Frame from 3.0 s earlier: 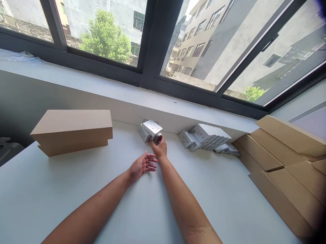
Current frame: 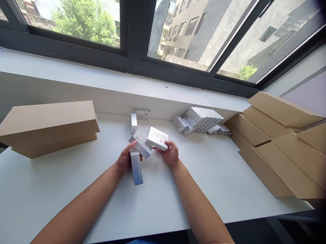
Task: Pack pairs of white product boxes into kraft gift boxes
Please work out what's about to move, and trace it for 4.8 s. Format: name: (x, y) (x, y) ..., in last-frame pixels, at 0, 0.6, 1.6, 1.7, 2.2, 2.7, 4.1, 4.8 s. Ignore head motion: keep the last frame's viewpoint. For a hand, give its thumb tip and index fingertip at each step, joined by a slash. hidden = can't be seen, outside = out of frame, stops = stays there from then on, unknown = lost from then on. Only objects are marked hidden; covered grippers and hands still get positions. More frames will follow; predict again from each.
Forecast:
white product box: (157, 138) (159, 132) (152, 151) (146, 148) (147, 147) (167, 140) (172, 142) (172, 142)
white product box: (141, 146) (143, 142) (144, 153) (139, 150) (138, 148) (164, 144) (171, 149) (171, 149)
white product box: (136, 168) (158, 181) (158, 181) (158, 181) (158, 181) (163, 182) (120, 137) (118, 135)
white product box: (133, 123) (133, 123) (133, 123) (133, 123) (133, 123) (133, 123) (134, 122) (139, 138)
left hand: (136, 140)/(142, 145) (145, 148)/(142, 139) (155, 166)/(144, 142) (151, 158)/(140, 141) (149, 157)/(139, 138) (157, 198)/(166, 167) (127, 144)/(114, 130) (118, 132)/(103, 128)
right hand: (164, 141)/(159, 139) (164, 139)/(165, 132) unknown

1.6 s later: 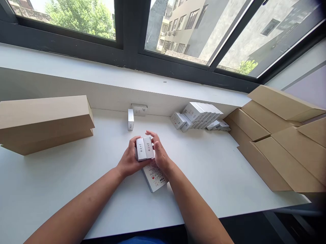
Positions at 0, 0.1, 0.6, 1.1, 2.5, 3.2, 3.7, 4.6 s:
white product box: (149, 147) (143, 144) (144, 144) (166, 136) (169, 140) stops
white product box: (141, 149) (135, 146) (134, 144) (162, 140) (168, 145) stops
white product box: (155, 176) (155, 176) (155, 176) (159, 178) (116, 133) (113, 131) (120, 133) (127, 156)
white product box: (131, 119) (131, 119) (131, 119) (131, 119) (131, 118) (136, 134) (141, 131) (130, 142)
left hand: (151, 162)/(141, 138) (148, 154)/(136, 137) (145, 152)/(136, 134) (154, 194)/(163, 163) (124, 141)/(110, 126) (114, 128)/(98, 125) (117, 133)/(102, 129) (122, 129)/(117, 129)

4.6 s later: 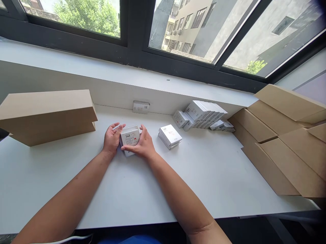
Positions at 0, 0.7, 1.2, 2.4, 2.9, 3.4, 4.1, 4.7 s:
white product box: (170, 134) (170, 134) (170, 134) (170, 134) (170, 134) (176, 129) (156, 138) (167, 140)
white product box: (169, 142) (169, 142) (169, 142) (169, 142) (170, 141) (170, 140) (154, 148) (163, 146)
white product box: (127, 150) (124, 135) (127, 131) (131, 142) (135, 145) (137, 144) (134, 133) (129, 130)
white product box: (130, 138) (135, 133) (136, 133) (137, 131) (144, 139) (145, 142) (141, 137) (134, 135)
left hand: (123, 124)/(119, 125) (121, 124)/(116, 125) (129, 130)/(128, 126) (133, 132)/(136, 131) (137, 137)/(135, 128) (137, 138)/(132, 128) (137, 141)/(133, 122) (127, 141)/(131, 132)
right hand: (123, 147)/(139, 124) (138, 143)/(136, 122) (132, 143)/(137, 125) (138, 132)/(139, 128) (159, 124)/(166, 117) (170, 135)/(179, 127) (152, 148)/(158, 138) (169, 149)/(164, 135)

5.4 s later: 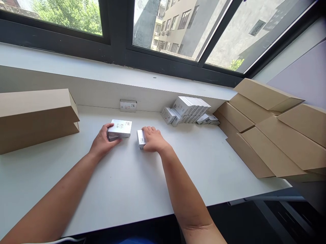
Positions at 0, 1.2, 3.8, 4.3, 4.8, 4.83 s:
kraft gift box: (305, 126) (305, 126) hidden hidden (202, 166) (193, 170)
white product box: (142, 138) (139, 135) (151, 135) stops
white product box: (141, 145) (138, 144) (150, 144) stops
white product box: hidden (122, 135) (116, 129) (117, 130) (113, 127) (113, 128)
white product box: hidden (123, 144) (120, 136) (120, 136) (116, 134) (116, 135)

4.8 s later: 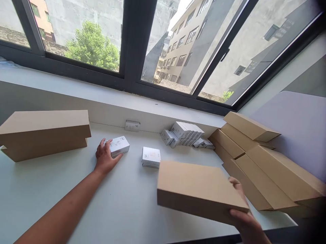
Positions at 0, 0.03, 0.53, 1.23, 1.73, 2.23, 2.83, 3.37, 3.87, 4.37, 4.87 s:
kraft gift box: (199, 190) (191, 193) (148, 200) (124, 223) (119, 222) (112, 222) (106, 223) (110, 222) (154, 209) (161, 205) (154, 196)
white product box: (151, 155) (151, 155) (151, 155) (151, 155) (151, 155) (151, 155) (168, 180) (179, 198) (188, 197) (197, 201) (198, 199)
white product box: (150, 164) (150, 164) (150, 164) (150, 164) (150, 164) (150, 164) (164, 187) (175, 207) (185, 207) (193, 206) (193, 207)
left hand: (121, 153)/(113, 141) (122, 153)/(113, 141) (136, 172)/(141, 162) (140, 163)/(136, 174) (140, 165)/(129, 171) (135, 168)/(121, 167) (125, 175)/(114, 169) (125, 161)/(117, 158) (137, 159)/(136, 164) (140, 163)/(154, 146) (128, 152)/(127, 137)
right hand: (238, 206)/(231, 182) (229, 209)/(220, 183) (173, 197)/(180, 192) (152, 217)/(158, 199) (150, 217)/(155, 198) (152, 170)/(153, 150) (168, 190)/(172, 182) (178, 209)/(181, 195) (184, 206)/(189, 192) (195, 205)/(199, 190) (196, 209)/(198, 190)

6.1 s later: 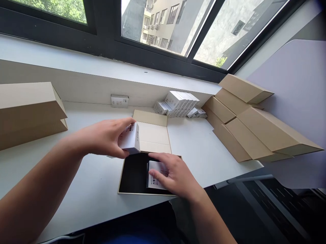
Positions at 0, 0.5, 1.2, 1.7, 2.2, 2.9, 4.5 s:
kraft gift box: (148, 168) (148, 168) (148, 168) (148, 168) (149, 165) (149, 159) (149, 159)
white product box: (158, 175) (169, 177) (170, 176) (170, 176) (170, 176) hidden hidden
white product box: (129, 138) (148, 171) (142, 171) (139, 173) (135, 177) hidden hidden
white product box: (127, 150) (147, 187) hidden hidden hidden hidden hidden
left hand: (125, 153)/(134, 130) (144, 190)/(154, 168) (152, 187)/(150, 163) (149, 176)/(144, 164) (124, 123)/(118, 127) (119, 119)/(120, 124) unknown
right hand: (149, 172)/(148, 160) (167, 159)/(161, 163) (177, 150)/(171, 139) (172, 130)/(171, 128) (161, 126)/(164, 122) (196, 166)/(187, 143) (13, 86)/outside

